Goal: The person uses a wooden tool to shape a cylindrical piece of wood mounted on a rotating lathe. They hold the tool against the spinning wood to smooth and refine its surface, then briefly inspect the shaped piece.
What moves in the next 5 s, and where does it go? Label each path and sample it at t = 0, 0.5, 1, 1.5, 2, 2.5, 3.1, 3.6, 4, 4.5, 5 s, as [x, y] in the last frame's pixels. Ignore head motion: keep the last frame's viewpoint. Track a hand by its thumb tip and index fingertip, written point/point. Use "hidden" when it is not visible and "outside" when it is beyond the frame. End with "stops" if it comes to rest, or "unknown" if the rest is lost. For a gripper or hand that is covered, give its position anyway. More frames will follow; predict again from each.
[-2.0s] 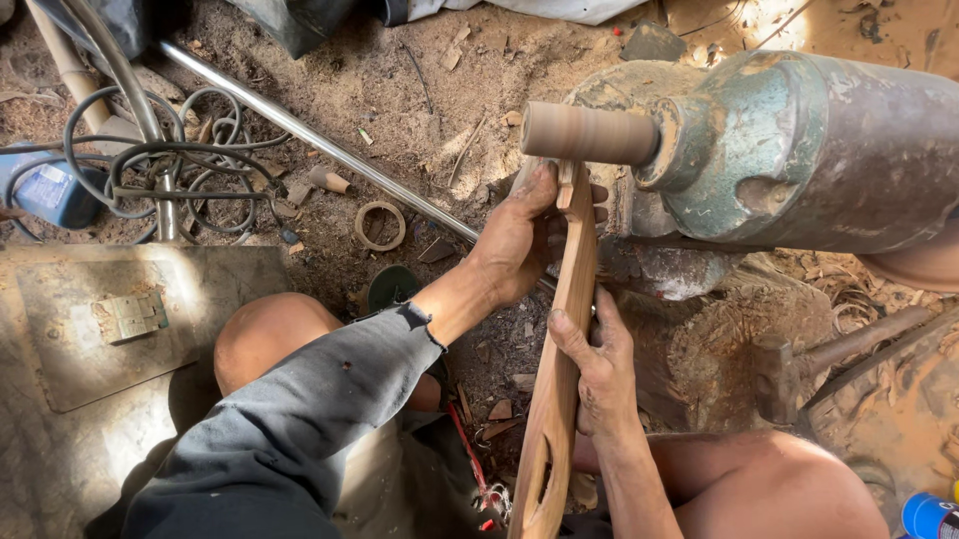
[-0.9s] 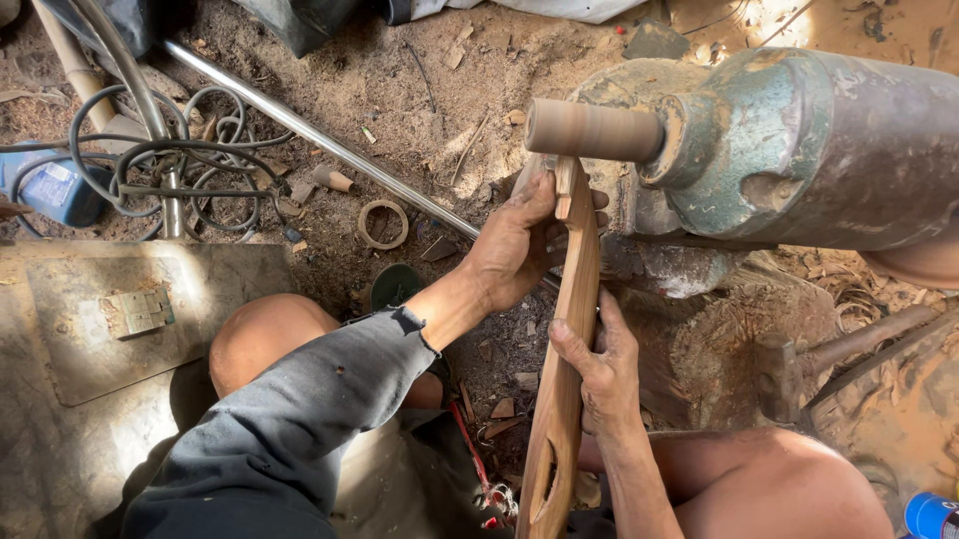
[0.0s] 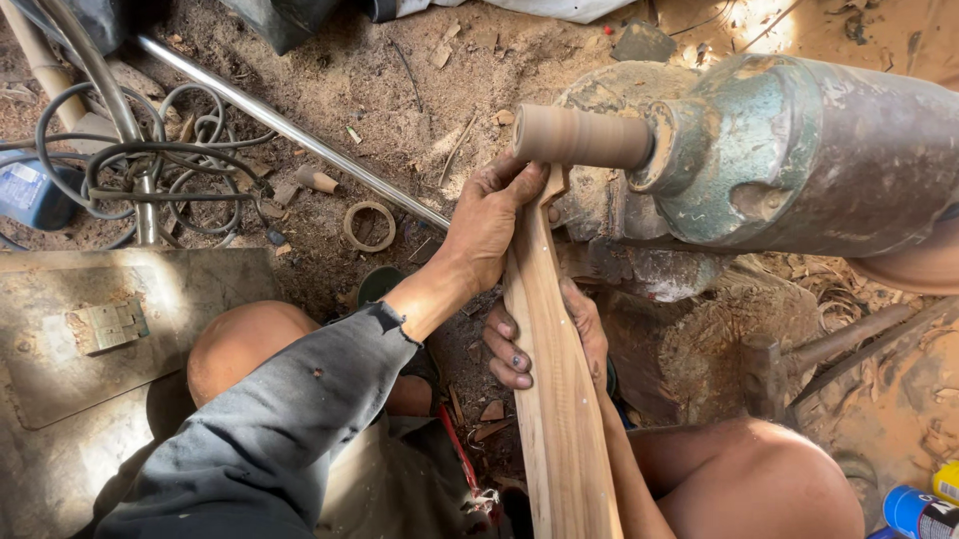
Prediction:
carved wooden knife sheath: [551, 359] [549, 362] [547, 381] [542, 358] [576, 368] [496, 361] [520, 343] [512, 330] [583, 308] [595, 282] [598, 275]
left hand: [540, 164]/[552, 153] [542, 168]/[556, 156] [532, 203]/[548, 177] [496, 157]/[508, 145] [497, 151]/[515, 142] [450, 181]/[463, 191] [466, 229]/[480, 225] [456, 158]/[471, 155] [461, 149]/[470, 127] [474, 148]/[487, 144] [476, 147]/[486, 143]
right hand: [570, 277]/[516, 305] [568, 288]/[514, 302] [567, 318]/[513, 331] [573, 335]/[499, 313] [610, 330]/[519, 321] [550, 368]/[557, 315] [505, 388]/[546, 288] [475, 368]/[532, 275] [547, 352]/[570, 234] [586, 330]/[597, 221] [588, 324]/[599, 206]

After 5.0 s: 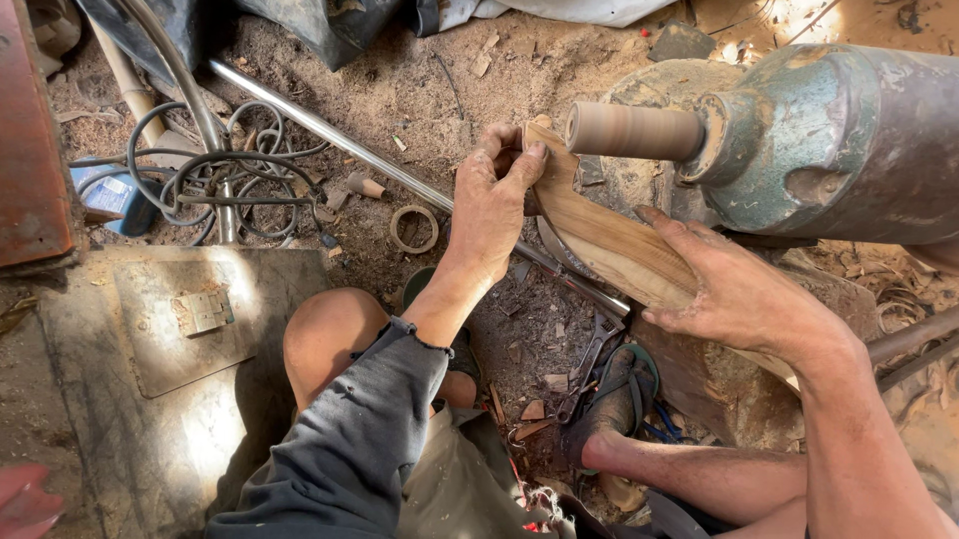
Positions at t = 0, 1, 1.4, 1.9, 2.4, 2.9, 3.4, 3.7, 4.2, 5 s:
carved wooden knife sheath: [653, 269] [588, 301] [634, 303] [643, 284] [639, 271] [594, 321] [552, 296] [501, 267] [488, 249] [480, 228]
left hand: [537, 149]/[545, 146] [479, 142]/[491, 125] [524, 143]/[539, 128] [530, 146]/[546, 128] [522, 130]/[542, 117] [534, 173]/[519, 143] [475, 175]/[467, 164] [485, 229]/[525, 247] [444, 211]/[514, 206] [418, 200]/[503, 186]
right hand: [643, 318]/[651, 204] [576, 328]/[589, 251] [615, 321]/[607, 239] [636, 311]/[620, 243] [632, 297]/[611, 230] [583, 330]/[561, 292] [567, 361]/[567, 323] [587, 346]/[594, 305] [704, 267]/[748, 220] [694, 262]/[756, 208]

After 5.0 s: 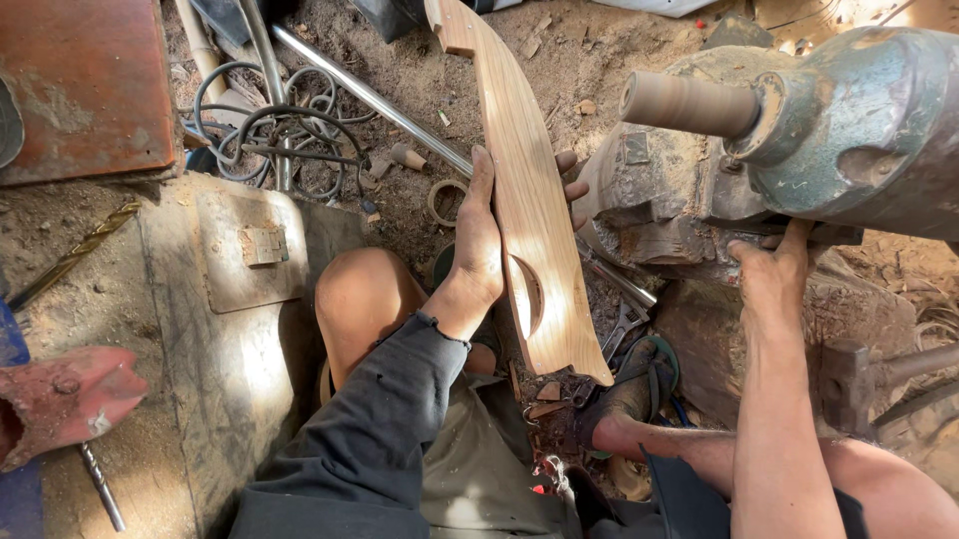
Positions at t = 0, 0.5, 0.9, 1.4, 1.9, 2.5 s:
carved wooden knife sheath: [527, 187] [529, 179] [600, 121] [644, 75] [651, 47] [649, 88]
left hand: [473, 153]/[553, 149] [502, 143]/[541, 150] [578, 86]/[618, 112] [610, 53]/[662, 80] [613, 28]/[672, 46] [613, 75]/[668, 91]
right hand: [730, 250]/[800, 200] [746, 248]/[813, 221] [586, 292]/[627, 217] [633, 229]/[673, 163] [636, 178]/[672, 124] [634, 238]/[682, 167]

